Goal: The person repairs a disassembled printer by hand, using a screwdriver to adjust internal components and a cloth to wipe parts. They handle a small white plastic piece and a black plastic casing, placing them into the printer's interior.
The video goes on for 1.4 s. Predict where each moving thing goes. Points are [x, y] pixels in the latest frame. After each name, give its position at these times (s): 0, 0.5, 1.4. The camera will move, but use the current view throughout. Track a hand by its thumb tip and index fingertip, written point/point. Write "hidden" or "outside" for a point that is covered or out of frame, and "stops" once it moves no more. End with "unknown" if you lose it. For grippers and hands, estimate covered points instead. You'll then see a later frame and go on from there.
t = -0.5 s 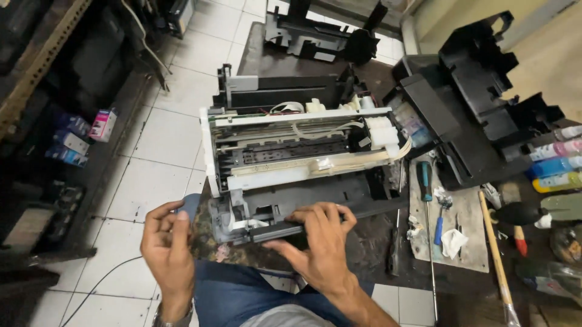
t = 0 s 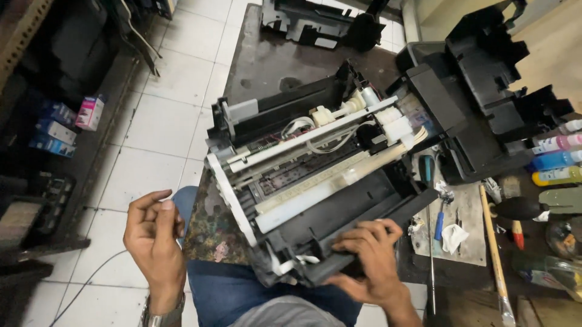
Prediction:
left hand: [167, 201]/[170, 195] [186, 196]/[188, 186] [229, 215]/[229, 214]
right hand: [322, 283]/[338, 248] [360, 260]/[352, 251] [358, 247]/[351, 252]

